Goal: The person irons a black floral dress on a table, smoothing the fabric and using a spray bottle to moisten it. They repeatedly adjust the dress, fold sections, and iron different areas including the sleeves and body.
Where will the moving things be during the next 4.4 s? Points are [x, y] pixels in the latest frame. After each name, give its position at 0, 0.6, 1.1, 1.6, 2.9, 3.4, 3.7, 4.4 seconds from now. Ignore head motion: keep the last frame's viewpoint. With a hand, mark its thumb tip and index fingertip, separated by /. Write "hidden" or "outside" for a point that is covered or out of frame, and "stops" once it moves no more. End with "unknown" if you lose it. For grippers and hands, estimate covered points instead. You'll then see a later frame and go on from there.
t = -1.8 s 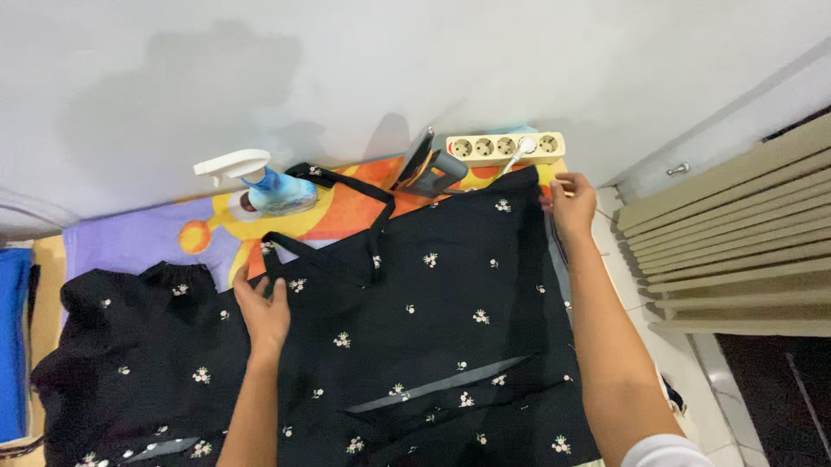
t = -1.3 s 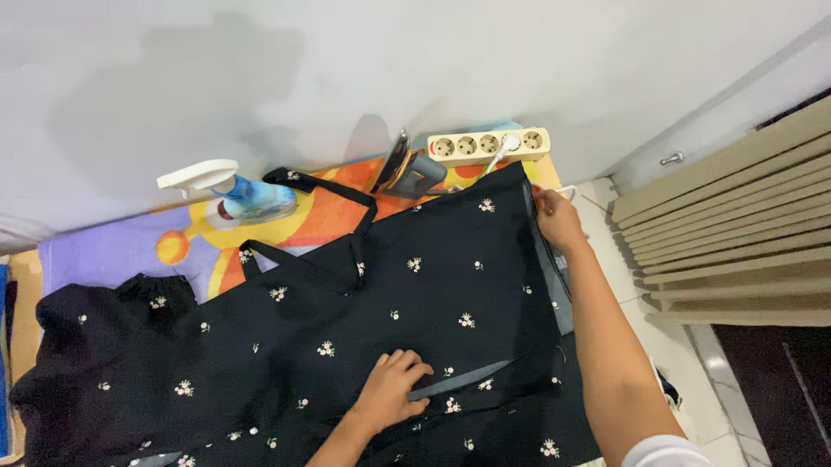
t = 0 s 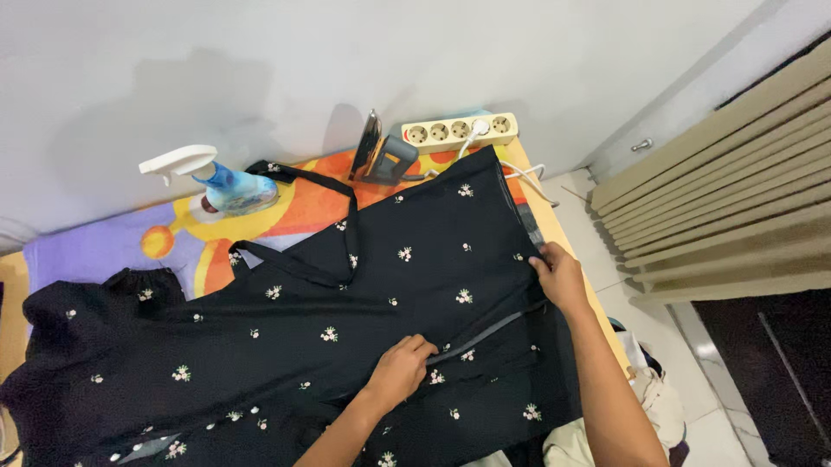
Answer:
black floral dress: [327, 344] [330, 337] [327, 342] [326, 344] [305, 357] [297, 357] [286, 348] [178, 378]
left hand: [423, 362]/[435, 351] [304, 364]/[309, 355] [151, 447]/[162, 437] [277, 265]/[267, 251] [98, 412]/[48, 420] [30, 446]/[15, 459] [12, 432]/outside [55, 335]/[43, 334]
right hand: [529, 263]/[541, 255] [541, 269]/[549, 266] [546, 279]/[553, 277] [502, 178]/[508, 174] [395, 249]/[401, 226] [211, 315]/[213, 307] [172, 265]/[182, 242] outside

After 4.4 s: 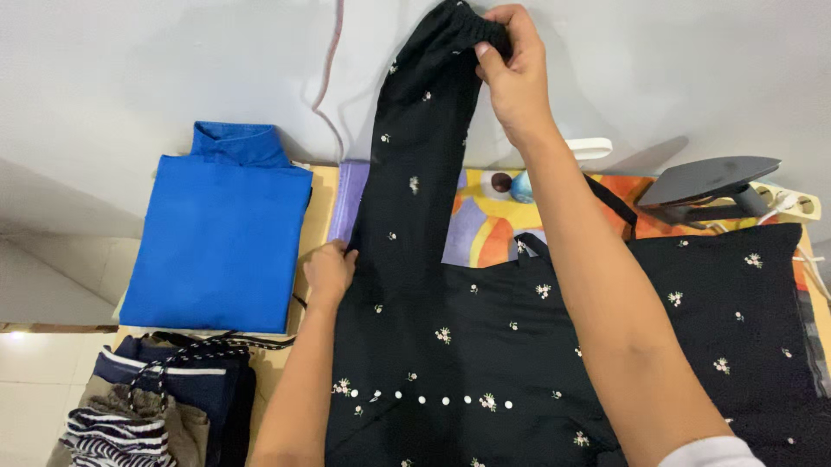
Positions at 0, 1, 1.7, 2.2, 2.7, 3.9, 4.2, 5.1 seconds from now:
black floral dress: [558, 357] [553, 352] [546, 356] [543, 364] [541, 356] [555, 364] stops
blue spray bottle with white trigger: [545, 176] [538, 171] [463, 334] [457, 358] [495, 395] [520, 411] [519, 409] [566, 457]
left hand: [357, 250]/[345, 245] [299, 303]/[298, 293] [310, 319]/[302, 296] [284, 307]/[286, 294] [301, 309]/[301, 307] [299, 319]/[289, 305] [289, 319]/[282, 307] [250, 325]/[233, 318]
right hand: [478, 50]/[483, 28] [536, 159]/[547, 149] [454, 289]/[453, 273] [450, 318]/[446, 296] [461, 354]/[457, 330] [476, 371]/[471, 349] [479, 366]/[474, 344] [514, 405]/[515, 405]

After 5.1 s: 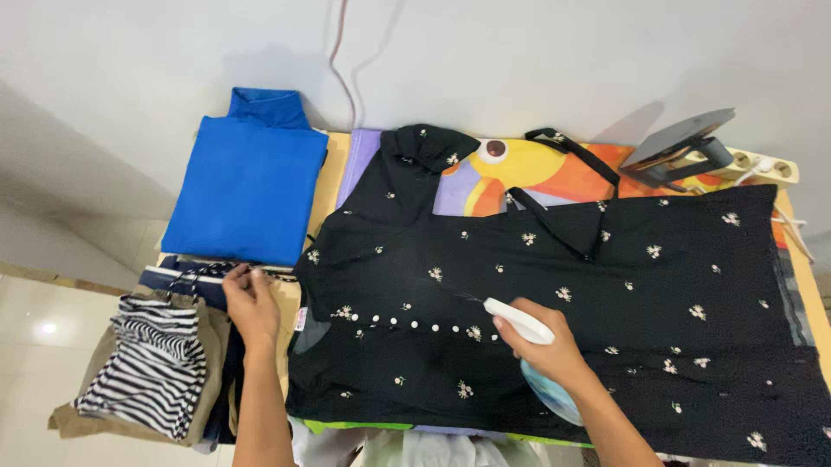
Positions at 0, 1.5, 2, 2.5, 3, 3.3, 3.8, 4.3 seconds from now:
blue spray bottle with white trigger: [545, 370] outside [591, 172] [530, 148] stops
gray clothes iron: [678, 149] [678, 149] [678, 149] [678, 149] [723, 137] outside [740, 274] [793, 245]
left hand: [261, 271]/[247, 266] [577, 366]/[584, 345] [597, 358]/[602, 356] [598, 358]/[606, 354] [600, 358]/[608, 355] [601, 355]/[604, 353] [596, 235]/[597, 231] [687, 181]/[679, 178]
right hand: [496, 322]/[499, 325] outside [610, 167]/[623, 133] [620, 183]/[643, 177] [730, 137]/[746, 124] [786, 170]/[810, 151] [698, 268]/[720, 263] [742, 245]/[765, 246]

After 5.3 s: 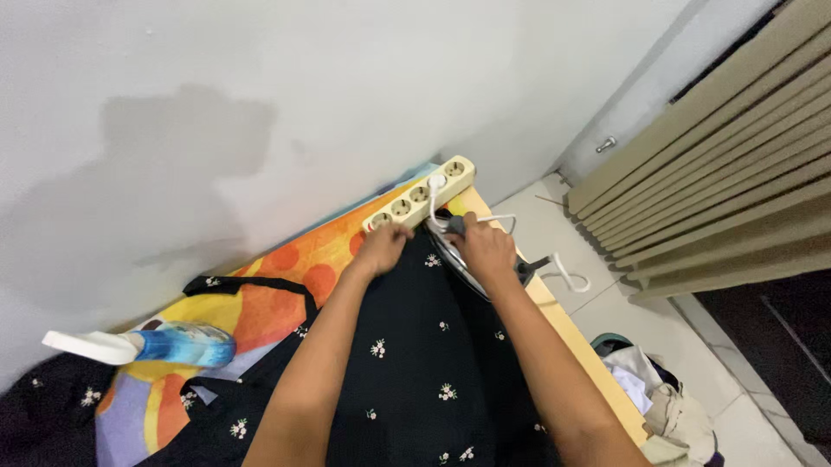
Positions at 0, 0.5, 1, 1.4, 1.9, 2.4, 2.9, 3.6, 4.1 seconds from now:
gray clothes iron: [470, 256] [442, 258] [398, 301] [451, 263] [511, 354] [394, 323] [441, 449] [337, 393] outside
left hand: [402, 237]/[409, 236] [356, 278]/[358, 274] [347, 285]/[340, 284] [347, 283]/[347, 281] [378, 356]/[362, 321] [377, 461]/[360, 425] [365, 464]/[348, 432] outside/[321, 453] outside
right hand: [449, 233]/[473, 225] [432, 238]/[456, 233] [391, 287]/[412, 274] [445, 235]/[468, 230] [498, 323]/[525, 322] [387, 302]/[398, 279] [440, 438]/[446, 407] [342, 349]/[355, 325] [313, 429]/[324, 397]

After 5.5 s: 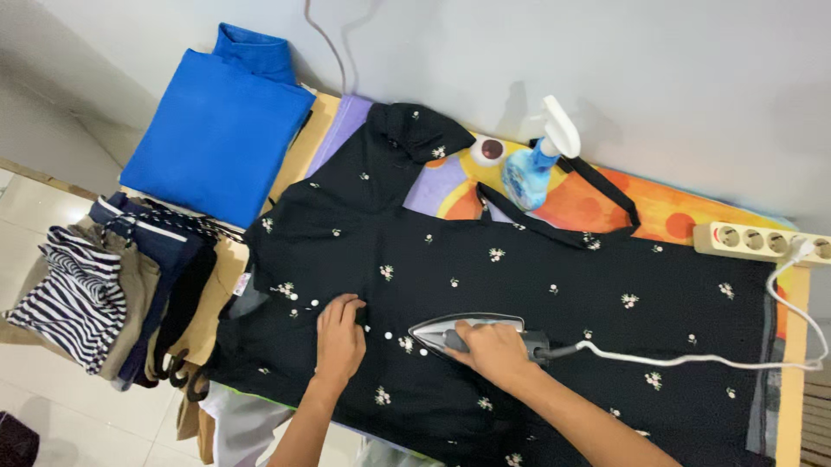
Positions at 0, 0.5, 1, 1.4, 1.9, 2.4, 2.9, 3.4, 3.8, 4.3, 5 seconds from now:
gray clothes iron: [474, 340] [470, 256] [434, 261] [380, 293] [355, 252] [332, 246] [382, 241] [410, 277] [453, 195] [464, 157] [461, 153]
left hand: [354, 324]/[360, 303] [336, 321]/[343, 309] [332, 322]/[338, 315] [306, 316]/[311, 301] [277, 301]/[279, 287] [252, 245]/[246, 239] [249, 250]/[242, 240] [247, 248]/[240, 238] [252, 250]/[243, 238] [264, 260]/[254, 243] [369, 327]/[374, 315]
right hand: [445, 346]/[463, 325] [443, 248]/[466, 239] [407, 262]/[431, 248] [350, 296]/[375, 276] [326, 246]/[350, 236] [305, 241]/[327, 228] [359, 237]/[384, 228] [388, 274]/[415, 262] [443, 191]/[465, 180] [479, 167]/[492, 159] [448, 217]/[458, 209]

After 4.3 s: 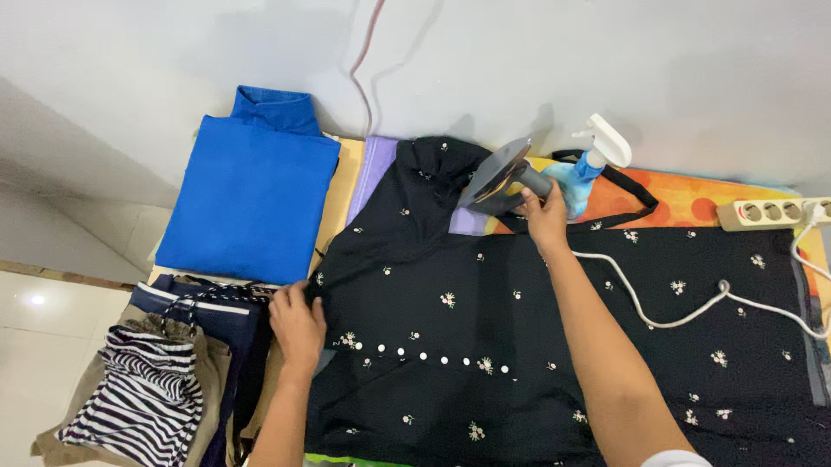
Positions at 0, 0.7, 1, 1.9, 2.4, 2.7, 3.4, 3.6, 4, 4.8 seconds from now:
black floral dress: [558, 340] [551, 332] [551, 332] [539, 347] stops
gray clothes iron: [506, 180] [499, 176] [499, 176] [432, 255] [371, 269] [373, 265] [362, 281] [375, 271] [371, 316] [394, 273]
left hand: [321, 299]/[310, 283] [431, 357]/[435, 344] [437, 361]/[441, 349] [324, 276]/[313, 270] [313, 274]/[309, 276] [312, 274]/[309, 276] [303, 282]/[291, 280] [302, 282]/[290, 279] [287, 281]/[280, 277] [304, 300]/[298, 292]
right hand: [524, 188]/[533, 180] [492, 239]/[499, 230] [504, 239]/[511, 235] [409, 260]/[427, 238] [346, 259]/[363, 248] [346, 255]/[363, 243] [335, 280]/[353, 266] [347, 258]/[366, 249] [348, 330]/[355, 308] [367, 271]/[382, 254]

